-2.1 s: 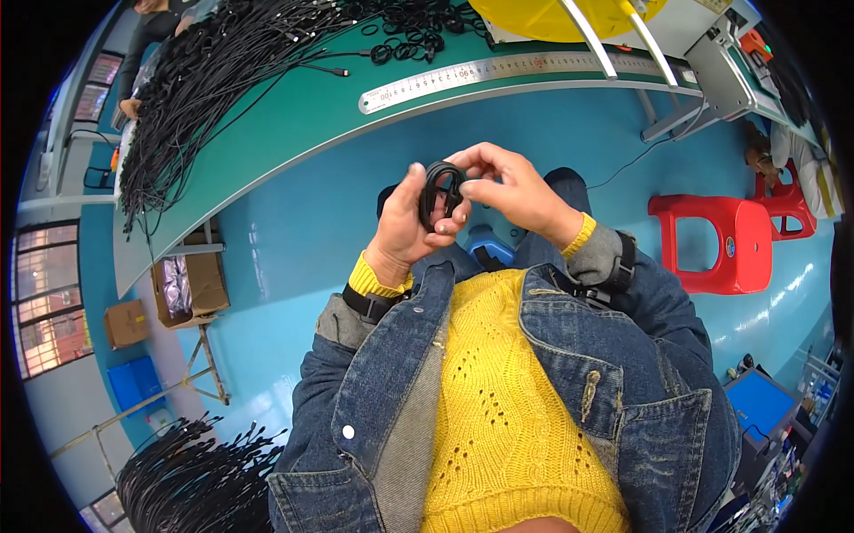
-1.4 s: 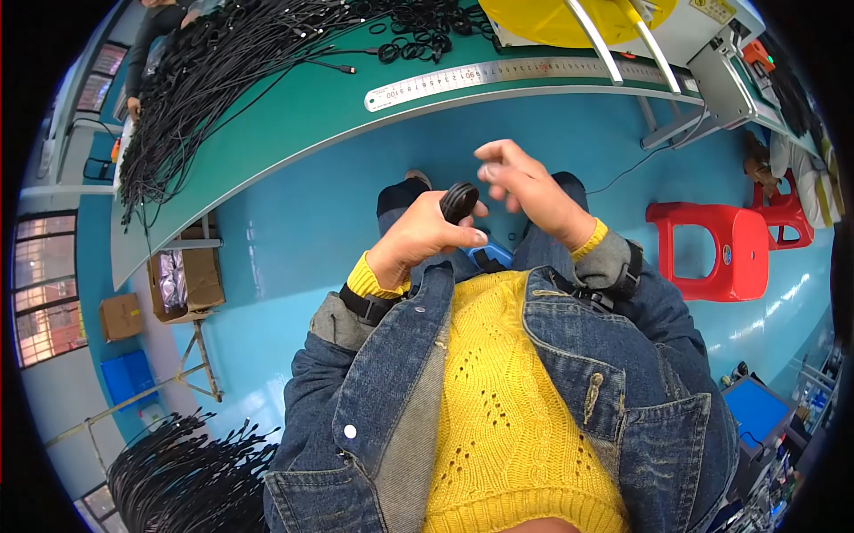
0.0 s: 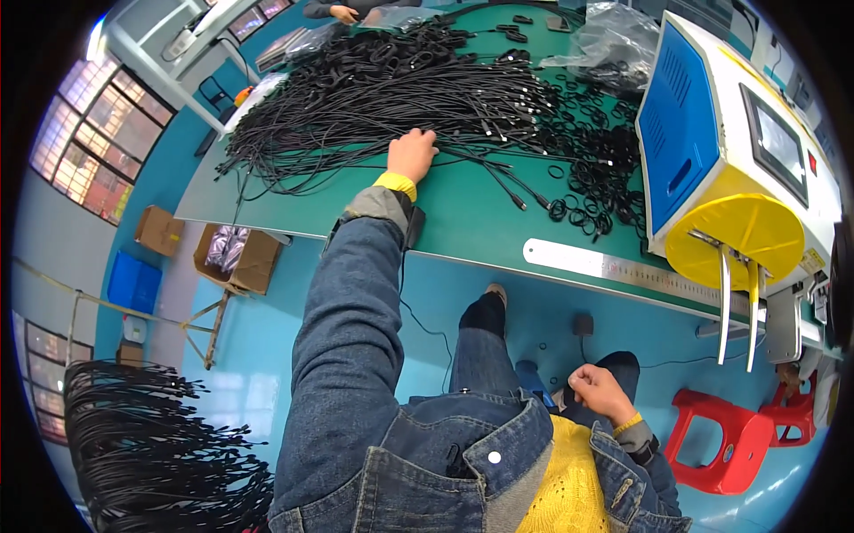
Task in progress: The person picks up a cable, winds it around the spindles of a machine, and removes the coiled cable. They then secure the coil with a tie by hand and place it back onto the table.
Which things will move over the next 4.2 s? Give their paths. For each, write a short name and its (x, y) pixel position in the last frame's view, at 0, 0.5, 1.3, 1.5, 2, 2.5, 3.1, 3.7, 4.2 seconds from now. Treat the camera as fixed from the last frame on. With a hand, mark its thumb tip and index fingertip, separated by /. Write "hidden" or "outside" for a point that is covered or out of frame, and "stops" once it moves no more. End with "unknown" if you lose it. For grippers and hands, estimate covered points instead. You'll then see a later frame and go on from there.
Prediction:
black cable: (430, 141) (444, 152) (696, 359) (725, 280) (720, 256) (726, 276) (728, 308) (737, 309) (728, 306)
left hand: (433, 147)/(429, 141) (441, 160)/(442, 156) (684, 365)/(692, 350) (710, 289)/(714, 277) (699, 261)/(704, 245) (700, 281)/(710, 265) (692, 317)/(709, 294) (724, 328)/(751, 297) (729, 324)/(736, 266)
right hand: (570, 381)/(572, 386) (581, 376)/(580, 379) (734, 377)/(755, 367) (741, 316)/(754, 306) (717, 317)/(716, 313) (647, 382)/(645, 380) (652, 380)/(649, 378) (721, 329)/(721, 317) (720, 321)/(753, 277)

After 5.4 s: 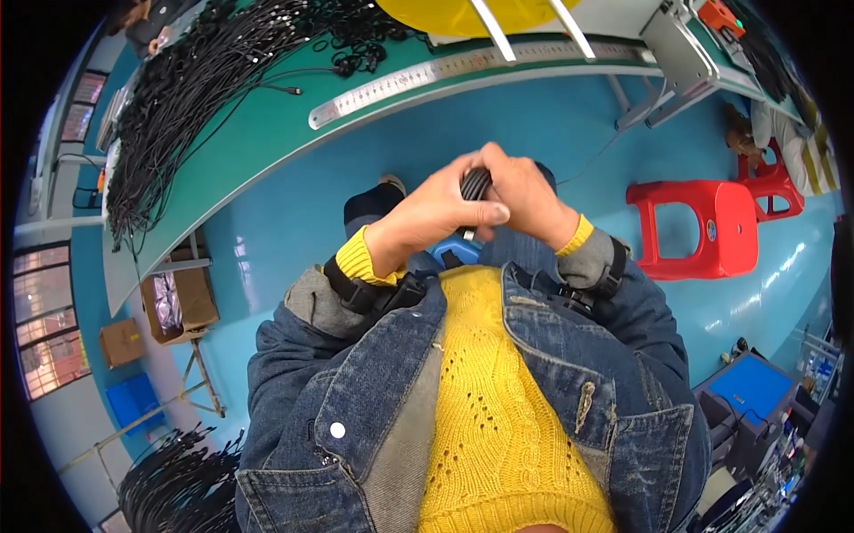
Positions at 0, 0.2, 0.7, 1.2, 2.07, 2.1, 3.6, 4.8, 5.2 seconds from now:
black cable: (474, 185) (450, 231) (437, 208) (372, 196) (312, 74) (314, 74) (316, 57) (349, 129) (375, 145)
black twist tie: hidden hidden hidden (380, 68) (352, 77) (352, 74) (360, 65) (387, 132) (419, 152)
left hand: (500, 198)/(494, 188) (480, 226)/(476, 234) (456, 229)/(453, 233) (397, 205)/(397, 204) (350, 69)/(342, 69) (351, 70)/(343, 70) (352, 55)/(345, 53) (385, 137)/(378, 134) (412, 155)/(404, 148)
right hand: (480, 186)/(486, 172) (472, 207)/(472, 197) (443, 201)/(437, 187) (372, 78)/(385, 68) (357, 76)/(362, 76) (356, 76)/(360, 78) (368, 57)/(368, 64) (429, 127)/(423, 136) (426, 153)/(424, 149)

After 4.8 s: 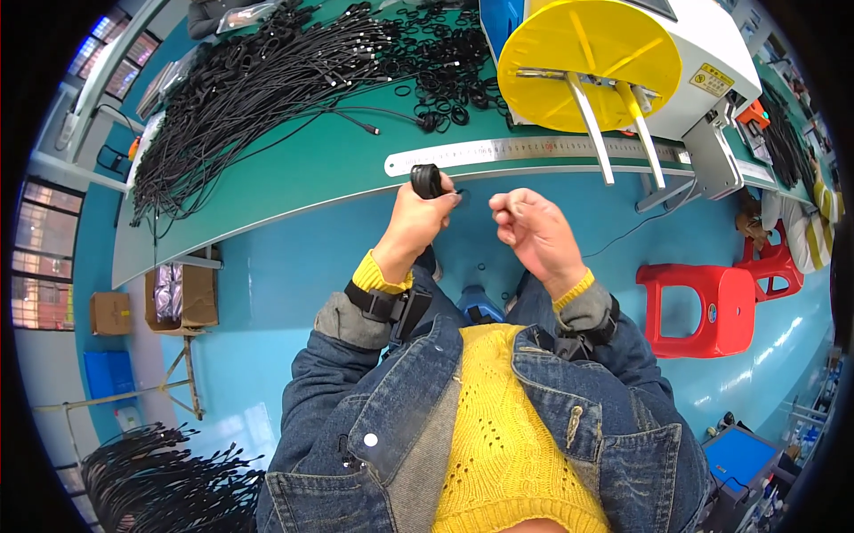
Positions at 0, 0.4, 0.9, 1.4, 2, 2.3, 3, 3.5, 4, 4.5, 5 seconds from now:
black cable: (427, 181) (450, 203) (466, 219) (486, 261) (470, 245) (471, 251) hidden hidden hidden hidden hidden
black cable: hidden hidden hidden hidden hidden hidden hidden (272, 125) (259, 68) (231, 192) (393, 264)
black twist tie: (462, 193) (488, 219) (516, 217) hidden hidden hidden hidden hidden hidden hidden hidden
left hand: (459, 197)/(453, 193) (481, 220)/(475, 212) (491, 247)/(488, 238) (496, 294)/(497, 280) (465, 244)/(498, 242) (492, 290)/(494, 280) (235, 97)/(247, 99) (276, 125)/(262, 120) (256, 68)/(262, 62) (229, 193)/(237, 167) (358, 275)/(353, 241)
right hand: (508, 201)/(502, 208) (495, 222)/(492, 217) (521, 226)/(499, 200) (497, 272)/(477, 242) (502, 204)/(496, 214) (455, 252)/(480, 236) (485, 274)/(492, 283) (493, 279)/(499, 283) (488, 278)/(494, 282) (477, 235)/(512, 161) (482, 308)/(476, 289)

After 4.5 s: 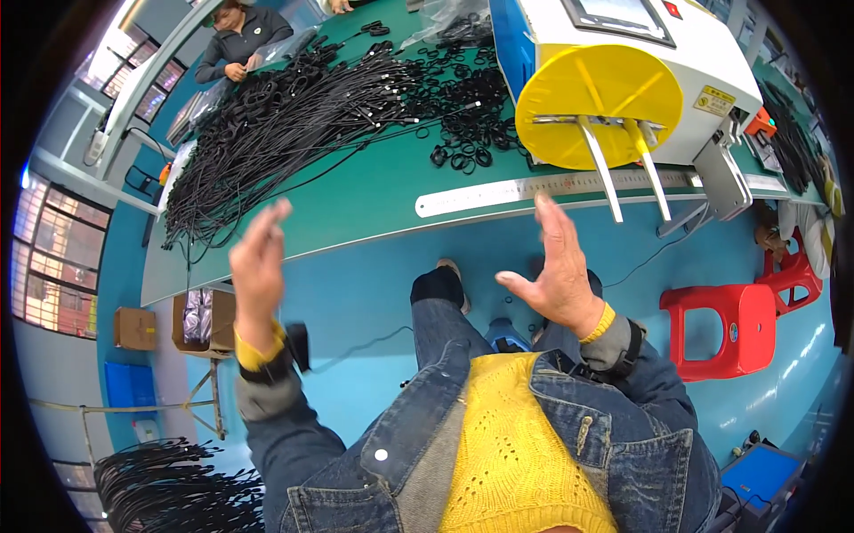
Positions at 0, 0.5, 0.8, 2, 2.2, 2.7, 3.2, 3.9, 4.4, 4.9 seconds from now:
black cable: (278, 227) (428, 298) (569, 280) (594, 131) (605, 144) (623, 169) (633, 163) (619, 162) (623, 165) (625, 174)
left hand: (275, 227)/(283, 203) (395, 308)/(391, 277) (555, 305)/(565, 272) (573, 147)/(575, 134) (585, 151)/(588, 133) (589, 187)/(593, 156) (620, 189)/(632, 150) (610, 197)/(588, 140) (613, 189)/(604, 133) (619, 187)/(607, 153)
right hand: (505, 272)/(537, 203) (510, 340)/(505, 322) (591, 298)/(595, 277) (619, 229)/(621, 232) (611, 246)/(613, 248) (618, 244)/(621, 242) (627, 195)/(627, 195) (627, 187)/(655, 136) (617, 194)/(636, 143) (627, 184)/(645, 155)

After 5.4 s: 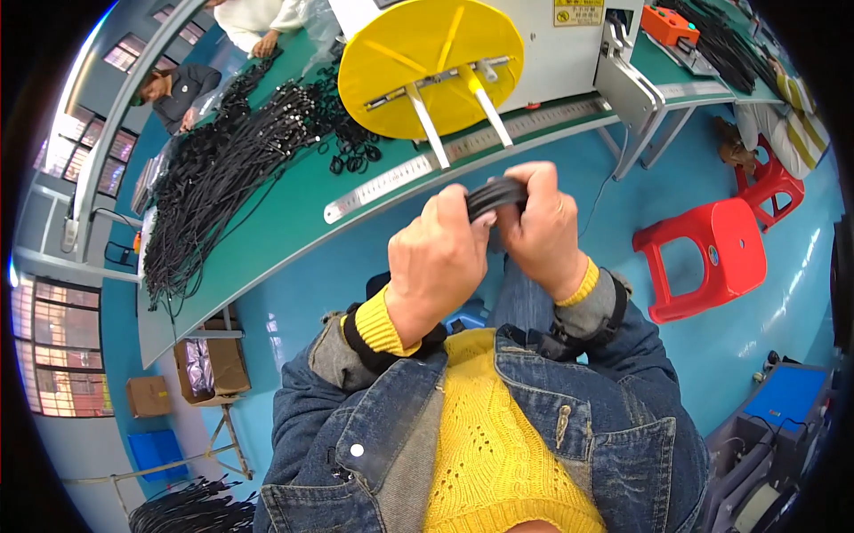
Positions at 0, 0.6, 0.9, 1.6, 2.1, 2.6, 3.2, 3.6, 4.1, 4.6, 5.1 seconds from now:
black cable: (495, 196) (434, 297) (438, 276) (414, 285) (352, 265) (346, 205) (364, 230) (393, 253) (380, 254) (407, 265) hidden
black twist tie: hidden hidden hidden hidden (367, 159) (373, 209) (398, 241) (414, 228) hidden hidden hidden
left hand: (487, 217)/(457, 203) (457, 295)/(454, 303) (453, 291)/(453, 304) (431, 300)/(430, 306) (370, 256)/(375, 257) (363, 207)/(367, 205) (393, 233)/(391, 225) (414, 274)/(417, 266) (410, 278)/(404, 261) (424, 280)/(420, 275) (255, 154)/(256, 145)
right hand: (500, 187)/(511, 165) (446, 279)/(443, 267) (432, 284)/(434, 270) (415, 278)/(408, 267) (365, 161)/(374, 156) (365, 209)/(371, 219) (405, 244)/(399, 253) (421, 238)/(406, 232) (408, 271)/(405, 261) (389, 271)/(398, 254) (418, 274)/(429, 272)

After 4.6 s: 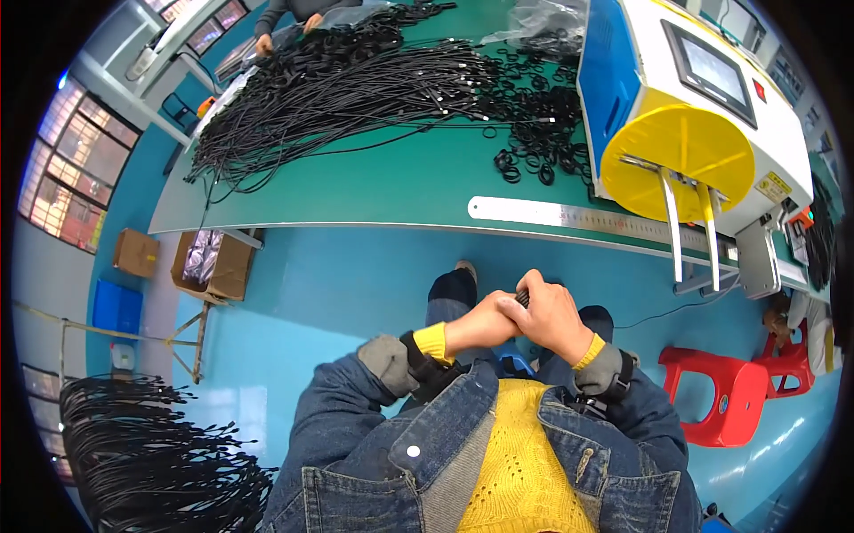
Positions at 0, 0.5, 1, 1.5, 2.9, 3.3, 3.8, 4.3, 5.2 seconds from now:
black cable: (374, 144) (374, 144) (436, 136) (439, 137) (650, 172) (674, 210) (685, 227) (683, 227) (674, 296)
left hand: (528, 320)/(523, 311) (407, 92)/(409, 83) (447, 133)/(441, 130) (441, 140)/(445, 138) (624, 192)/(627, 178) (643, 220)/(649, 201) (659, 249)/(678, 215) (671, 233)/(679, 175) (677, 314)/(668, 293)
right hand: (506, 297)/(520, 284) (524, 311)/(531, 312) (536, 325)/(540, 323) (590, 319)/(607, 300) (651, 291)/(650, 290) (634, 307)/(632, 308) (655, 294)/(655, 292) (671, 247)/(696, 223) (671, 288)/(690, 279)

